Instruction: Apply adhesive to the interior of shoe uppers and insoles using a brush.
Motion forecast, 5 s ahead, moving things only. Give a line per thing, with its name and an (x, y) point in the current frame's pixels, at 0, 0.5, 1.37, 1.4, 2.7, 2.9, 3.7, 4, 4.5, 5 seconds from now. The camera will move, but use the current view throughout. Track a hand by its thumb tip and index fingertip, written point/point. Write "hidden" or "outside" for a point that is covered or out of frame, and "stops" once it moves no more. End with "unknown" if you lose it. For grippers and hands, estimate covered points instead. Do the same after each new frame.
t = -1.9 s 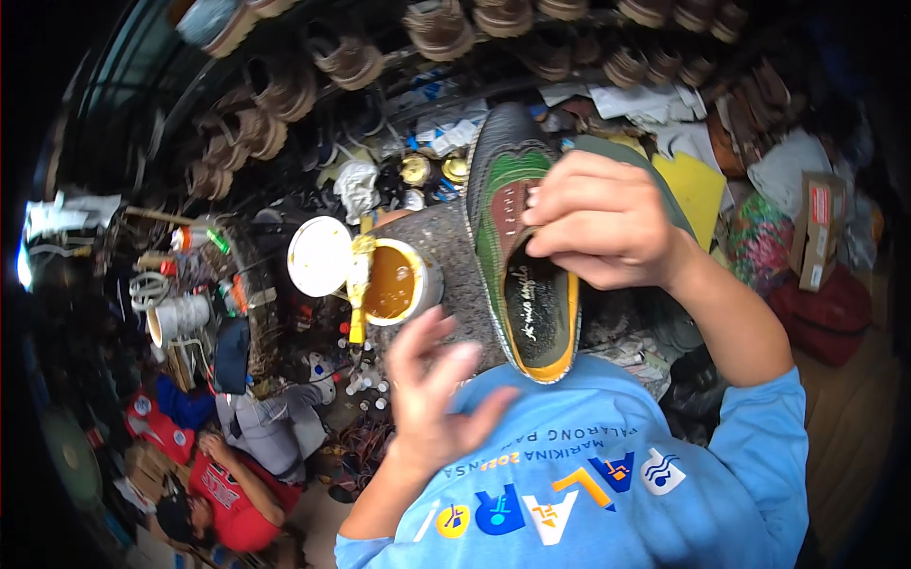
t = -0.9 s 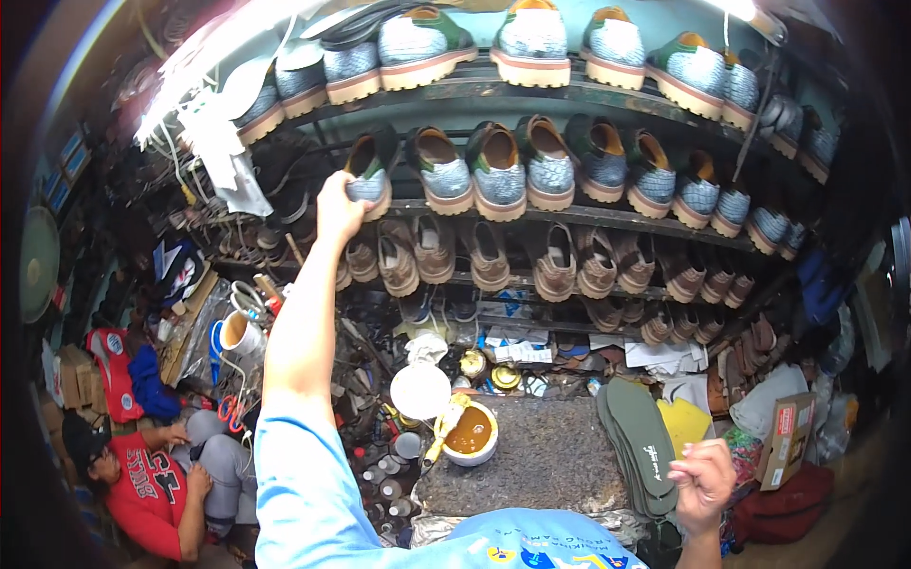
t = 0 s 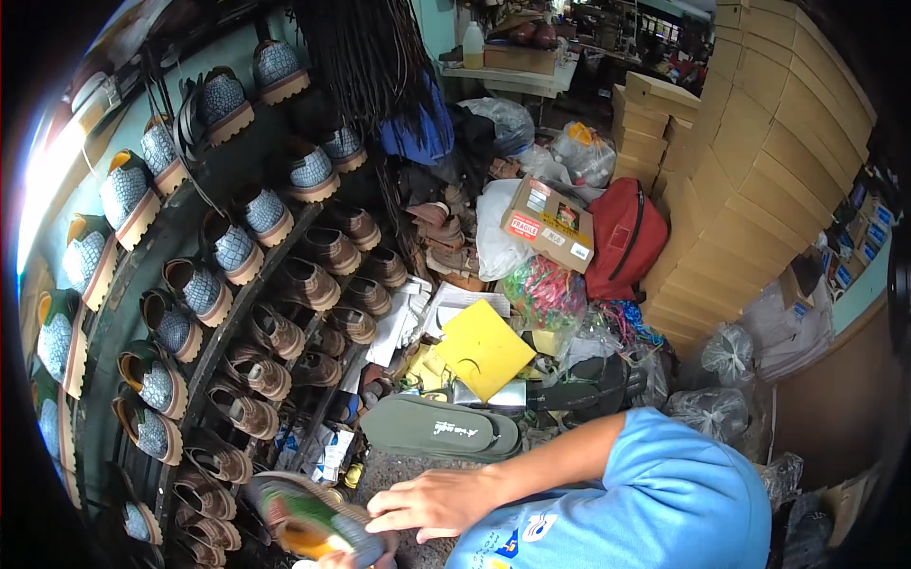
green and brown brogue shoe: (316, 523) (378, 499) (385, 508) (385, 507) (379, 514) (386, 511) (378, 509) stops
yellow-handled glue brush: outside outside outside outside outside outside (394, 567) (402, 507) (412, 512) (423, 517)
left hand: (384, 558)/(359, 553) outside outside outside outside unknown
right hand: (420, 540)/(373, 529) (450, 526)/(443, 523) (475, 522)/(448, 505) (477, 524)/(452, 506) (375, 494)/(368, 496) (393, 489)/(389, 496) (384, 488)/(376, 507) stops

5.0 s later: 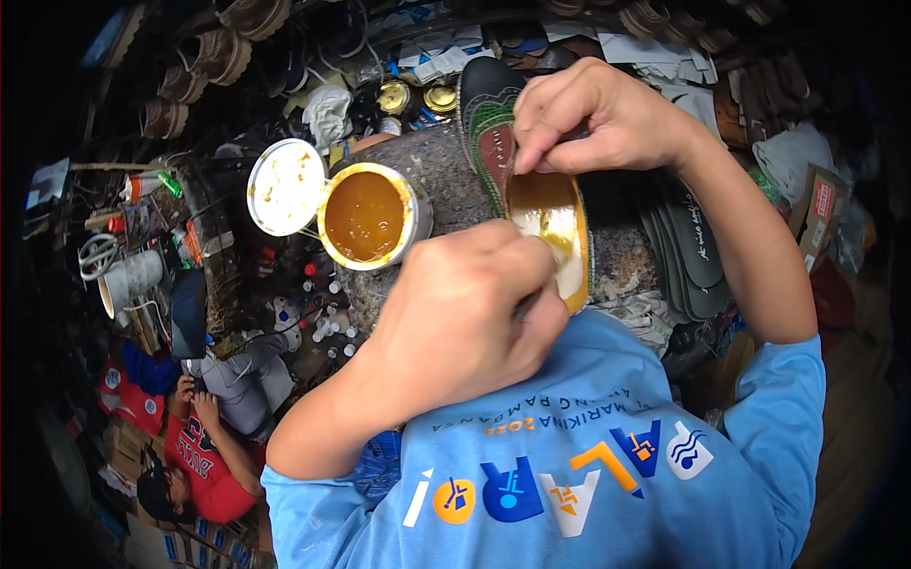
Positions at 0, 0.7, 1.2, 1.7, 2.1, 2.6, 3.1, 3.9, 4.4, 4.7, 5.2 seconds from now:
green and brown brogue shoe: (524, 182) (517, 161) (509, 151) (518, 179) (537, 194) (537, 186) (531, 186) (534, 178) (530, 181) (526, 165) (529, 166)
yellow-handled glue brush: (549, 253) hidden hidden hidden (564, 236) (548, 248) (547, 274) (532, 192) (533, 224) hidden hidden
left hand: (543, 285)/(542, 275) (545, 230)/(536, 228) (552, 237)/(542, 235) (517, 275)/(548, 264) (514, 281)/(552, 277) (542, 345)/(539, 326) (537, 341)/(548, 315) (525, 236)/(521, 243) (526, 286)/(521, 274) (514, 197)/(511, 197) (525, 211)/(517, 215)
right hand: (552, 166)/(521, 164) (551, 168)/(525, 166) (558, 164)/(534, 160) (538, 168)/(514, 166) (529, 166)/(500, 165) (540, 156)/(515, 159) (531, 144)/(507, 140) (520, 147)/(497, 145) (524, 153)/(501, 153) (527, 149)/(500, 148) (540, 149)/(516, 148)

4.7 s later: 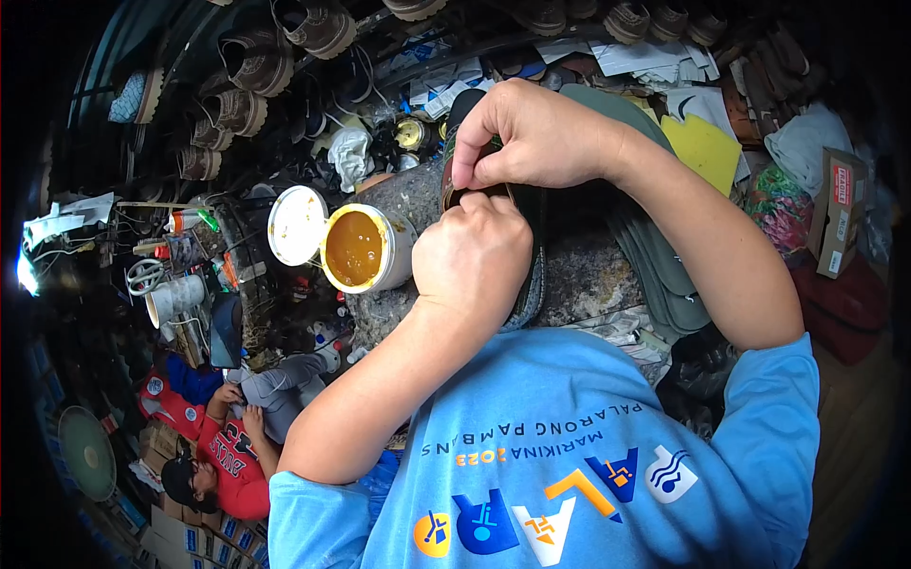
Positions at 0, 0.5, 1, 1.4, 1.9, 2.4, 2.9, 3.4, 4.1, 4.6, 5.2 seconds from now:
green and brown brogue shoe: (487, 195) (493, 193) (513, 167) (515, 176) (494, 176) (498, 212) (494, 207) (490, 216) (508, 212) stops
yellow-handled glue brush: hidden hidden hidden hidden hidden (491, 257) (502, 233) (482, 305) (335, 245) (323, 238) (323, 238)
dark green insole with white logo: (655, 211) (655, 211) (655, 211) (655, 211) (655, 211) (655, 211) (655, 211) (655, 211) (655, 211) (641, 184) (636, 154)
left hand: (486, 225)/(483, 225) (489, 238)/(483, 241) (496, 238)/(491, 239) (481, 274)/(476, 275) (504, 213)/(500, 214) (487, 324)/(475, 313) (512, 274)/(499, 253) (473, 347)/(458, 342) (304, 287)/(316, 281) (277, 229)/(260, 201) (573, 207)/(607, 184)
right hand: (480, 180)/(458, 183) (491, 178)/(472, 181) (526, 173)/(512, 174) (521, 176)/(503, 177) (494, 179)/(476, 179) (489, 181)/(466, 184) (491, 185)/(468, 191) (485, 183)/(458, 192) (602, 211)/(607, 167) (656, 274)/(689, 238) (686, 298)/(723, 280)

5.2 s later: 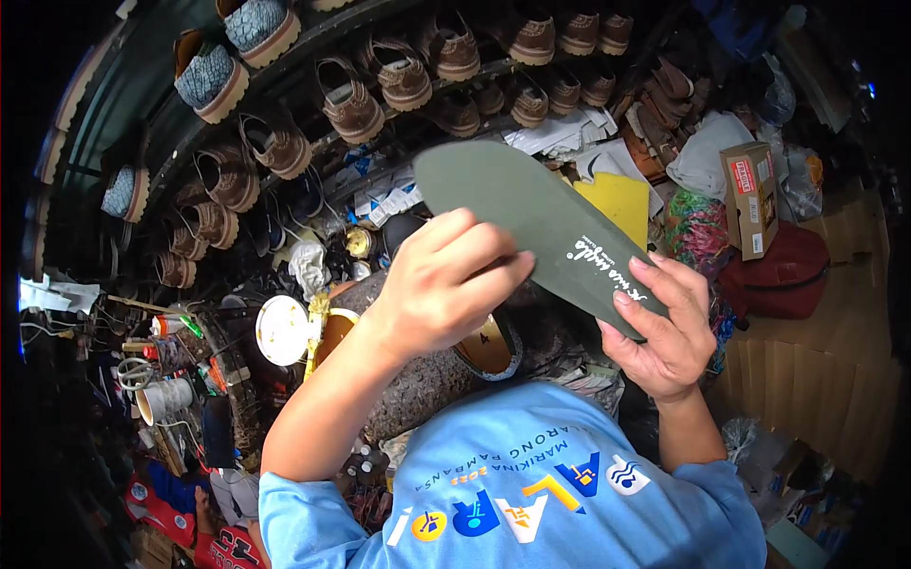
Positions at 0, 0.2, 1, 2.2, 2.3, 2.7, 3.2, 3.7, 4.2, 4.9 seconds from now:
green and brown brogue shoe: (477, 334) (477, 334) (450, 299) (504, 329) (513, 329) (519, 331) (455, 278) (498, 332) (422, 280) (430, 275)
dark green insole with white logo: (538, 232) (565, 210) (284, 192) (355, 285) (366, 282) (387, 276) (418, 294) (456, 320) (417, 313) (434, 308)
left hand: (502, 280)/(520, 259) (357, 190)/(349, 171) (300, 248)/(299, 172) (419, 368)/(422, 344) (429, 359)/(428, 339) (451, 351)/(441, 338) (473, 371)/(468, 358) (446, 313)/(473, 282) (345, 308)/(389, 291) (401, 305)/(424, 272)
right hand: (603, 321)/(622, 296) (612, 300)/(630, 282) (455, 308)/(455, 298) (510, 370)/(527, 332) (514, 372)/(533, 335) (520, 378)/(542, 338) (523, 384)/(532, 345) (522, 373)/(530, 370) (456, 367)/(457, 362) (454, 362)/(452, 351)

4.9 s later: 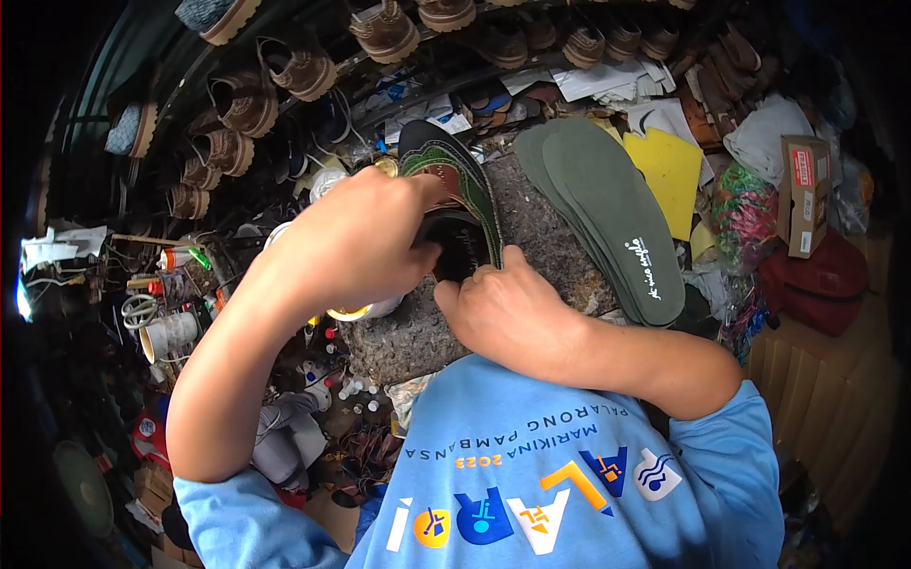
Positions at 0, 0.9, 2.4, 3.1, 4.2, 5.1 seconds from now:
dark green insole with white logo: (453, 249) (434, 230) hidden hidden (456, 242) (464, 261)
left hand: (413, 242)/(444, 206) (509, 249)/(456, 290) (462, 253)/(456, 254) (462, 239)/(455, 240) (454, 225)/(449, 225) (458, 245)/(454, 244)

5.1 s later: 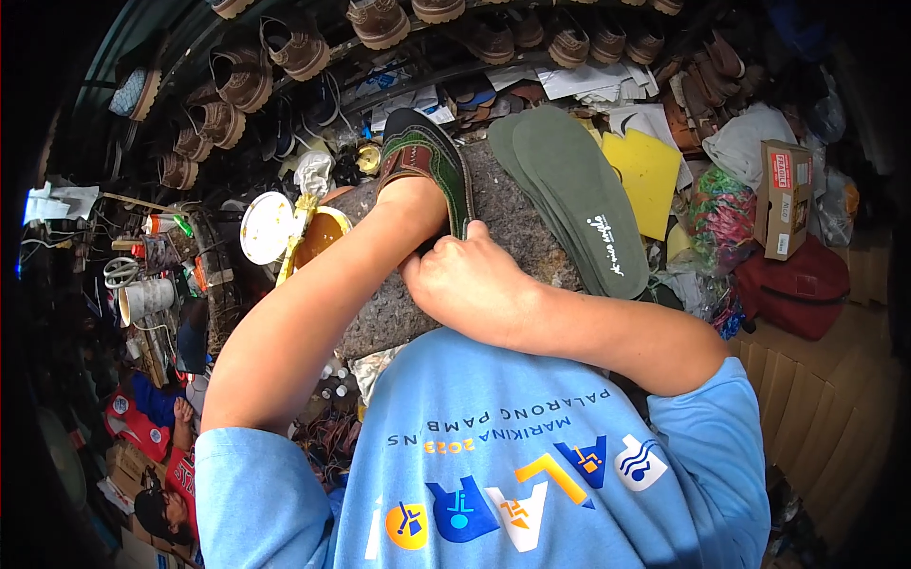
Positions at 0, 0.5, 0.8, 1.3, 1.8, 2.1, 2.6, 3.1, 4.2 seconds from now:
green and brown brogue shoe: (427, 178) (431, 208) (430, 212) (437, 214) (432, 217) (428, 211) (434, 212) (410, 219) (438, 213)
yellow-handled glue brush: (296, 236) (296, 236) (296, 236) (296, 236) (296, 236) (296, 236) (296, 236) (296, 236) (221, 269)
dark green insole with white logo: (432, 232) (434, 242) (440, 245) (451, 250) (449, 256) (441, 243) (433, 241) stops
left hand: (430, 223)/(427, 223) (356, 274)/(381, 245) (465, 337)/(461, 317) (460, 325)/(460, 323) (431, 303)/(430, 299) (400, 302)/(427, 272) (238, 281)/(248, 317) (309, 297)/(284, 261) (203, 268)/(205, 267)
right hand: (436, 285)/(435, 279) (460, 309)/(462, 303) (492, 263)/(495, 255) (497, 280)/(506, 275) (510, 305)/(507, 281) (494, 315)/(505, 308) (479, 326)/(461, 303) (463, 325)/(451, 283) (452, 155)/(446, 150)

